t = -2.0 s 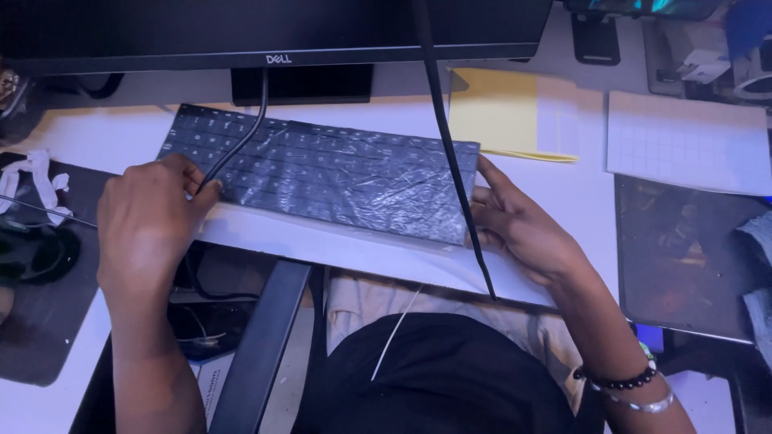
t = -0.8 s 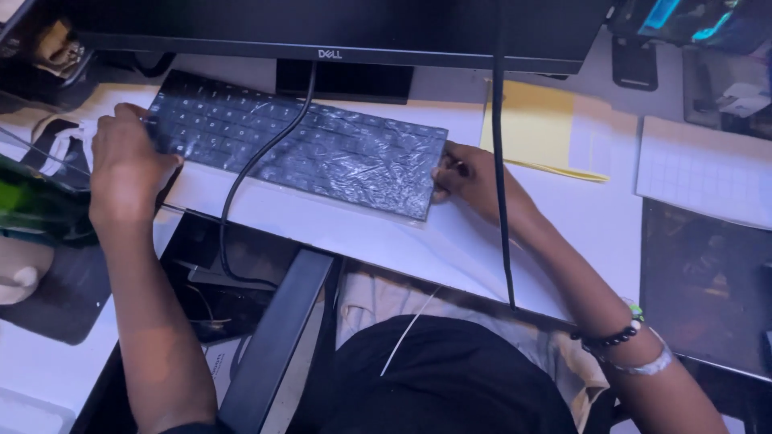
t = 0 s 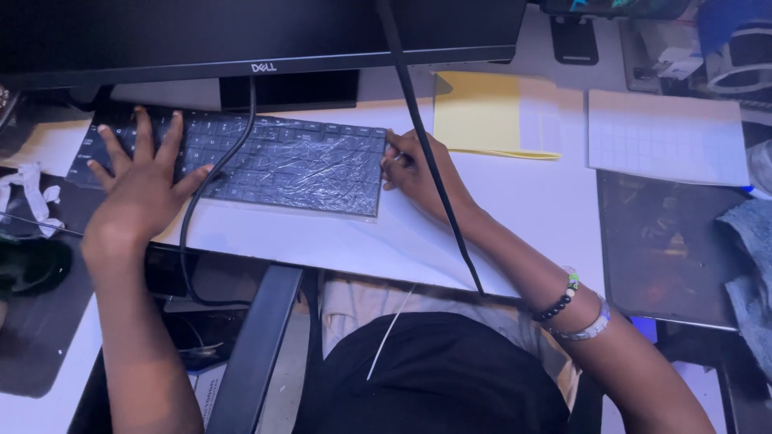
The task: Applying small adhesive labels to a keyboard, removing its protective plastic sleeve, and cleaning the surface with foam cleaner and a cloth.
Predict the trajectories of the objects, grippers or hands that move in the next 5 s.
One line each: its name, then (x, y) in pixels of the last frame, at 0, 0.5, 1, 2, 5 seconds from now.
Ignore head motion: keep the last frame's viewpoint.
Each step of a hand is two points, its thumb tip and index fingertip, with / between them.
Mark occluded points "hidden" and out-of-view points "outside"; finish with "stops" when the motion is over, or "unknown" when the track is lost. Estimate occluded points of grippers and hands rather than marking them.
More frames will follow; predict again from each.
folded yellow backing paper: (497, 116) (498, 116) (510, 114) (529, 101) (529, 96)
left hand: (205, 166)/(176, 115) (221, 162)/(190, 114) (211, 158)/(175, 110) (390, 198)/(397, 152) (387, 182)/(386, 151)
right hand: (385, 162)/(381, 138) (439, 115)/(454, 100) (502, 109)/(550, 101) (496, 135)/(505, 80) unknown

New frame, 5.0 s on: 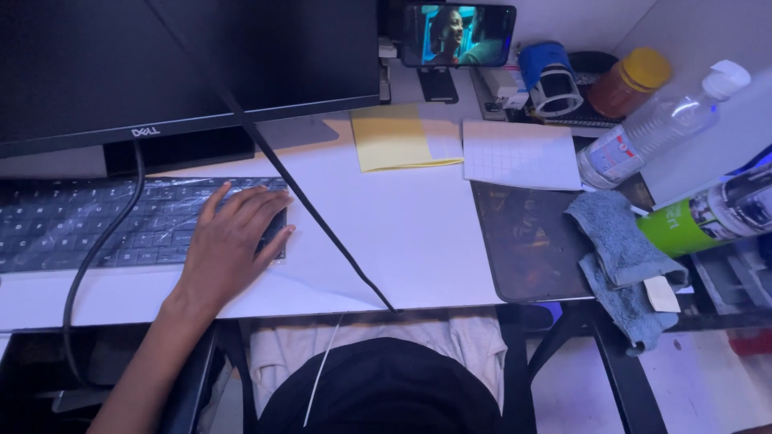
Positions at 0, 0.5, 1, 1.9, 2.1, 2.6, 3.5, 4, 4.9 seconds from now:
black keyboard in tight plastic wrap: (130, 224) (114, 224) (108, 232) (97, 226) stops
black keyboard with silver back and ribbon cable: hidden hidden (486, 181) (390, 240) (388, 235) (389, 234) (430, 232) (426, 233) (418, 239)
clear plastic sleeve: hidden hidden (484, 158) (391, 222) (389, 220) (391, 226) (429, 217) (425, 219) (417, 223)
left hand: (294, 228)/(289, 200) (291, 230)/(286, 200) (265, 225)/(277, 194) (289, 285)/(275, 201) (283, 279)/(270, 202) (264, 282)/(272, 214) (288, 153)/(286, 177) (283, 168)/(290, 167) (271, 156)/(271, 170)

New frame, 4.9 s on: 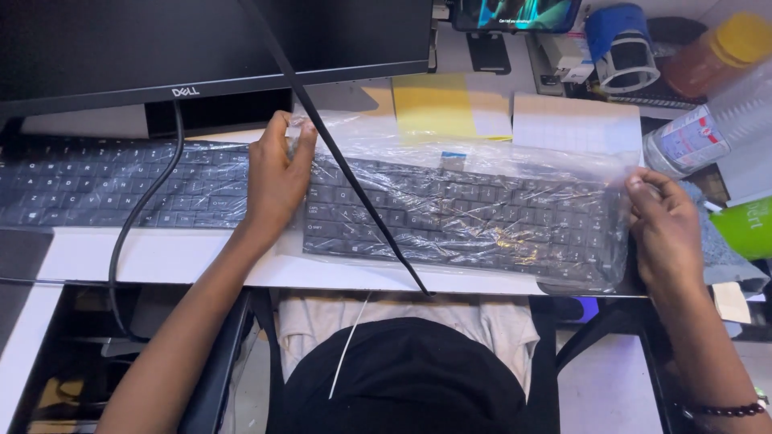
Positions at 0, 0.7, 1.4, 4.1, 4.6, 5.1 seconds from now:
black keyboard with silver back and ribbon cable: (458, 219) (457, 218) (457, 220) hidden hidden (528, 179)
clear plastic sleeve: (458, 203) (453, 200) (455, 202) hidden hidden (145, 185)
right hand: (634, 179)/(635, 173) (532, 154)/(531, 153) (513, 187)/(500, 177) unknown

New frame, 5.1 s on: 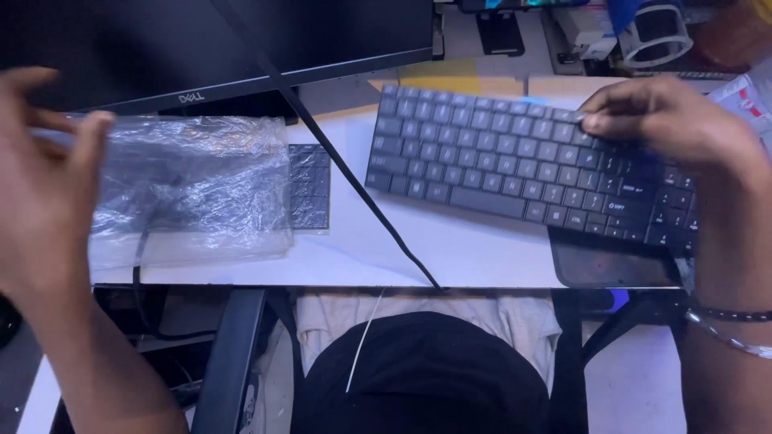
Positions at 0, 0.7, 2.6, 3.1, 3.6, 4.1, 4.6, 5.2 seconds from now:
black keyboard with silver back and ribbon cable: (543, 166) (500, 207) (480, 202) stops
blue-grey cloth: (716, 227) (716, 227) hidden (654, 307) (571, 203) (540, 221) (606, 210) (576, 197)
right hand: (586, 128)/(578, 131) (557, 133)/(554, 106) unknown

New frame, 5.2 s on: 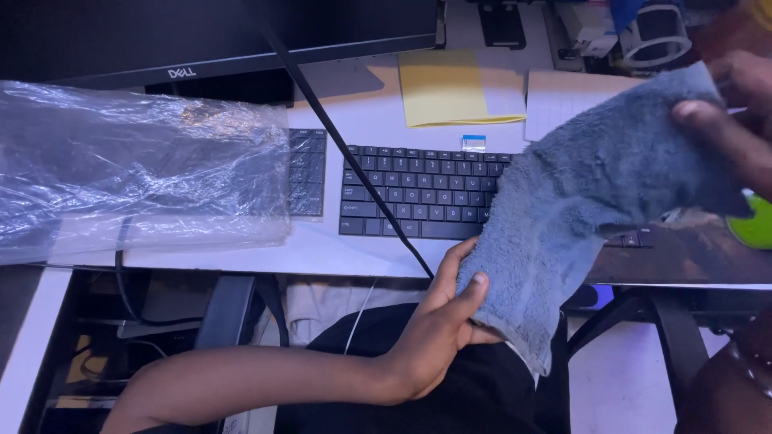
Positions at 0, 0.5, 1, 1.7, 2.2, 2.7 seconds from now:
blue-grey cloth: (579, 193) (514, 271) (513, 255) (517, 262) (508, 238) (511, 247)
left hand: (483, 275)/(485, 237) (485, 275)/(485, 230) (485, 276)/(484, 230) (475, 266)/(482, 222) (476, 267)/(482, 222) (471, 251)/(490, 233)
right hand: (681, 104)/(688, 105) (554, 283)/(503, 247) (559, 310)/(501, 236) (610, 280)/(568, 228) (558, 334)/(508, 260) (553, 280)/(552, 232)

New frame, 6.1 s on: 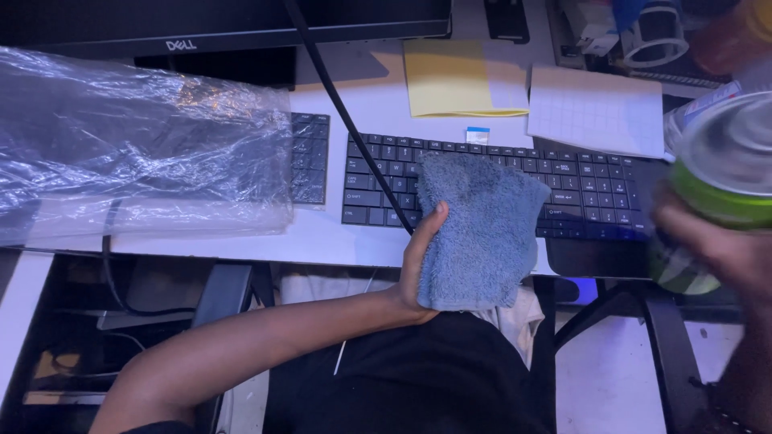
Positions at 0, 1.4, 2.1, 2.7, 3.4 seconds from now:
green foam cleaner can: (718, 199) (567, 321) (568, 327) (580, 337) (590, 331)
right hand: (658, 194)/(699, 150) (522, 300)/(558, 239) (525, 318)/(564, 250) (538, 321)/(580, 260) (555, 307)/(601, 249)

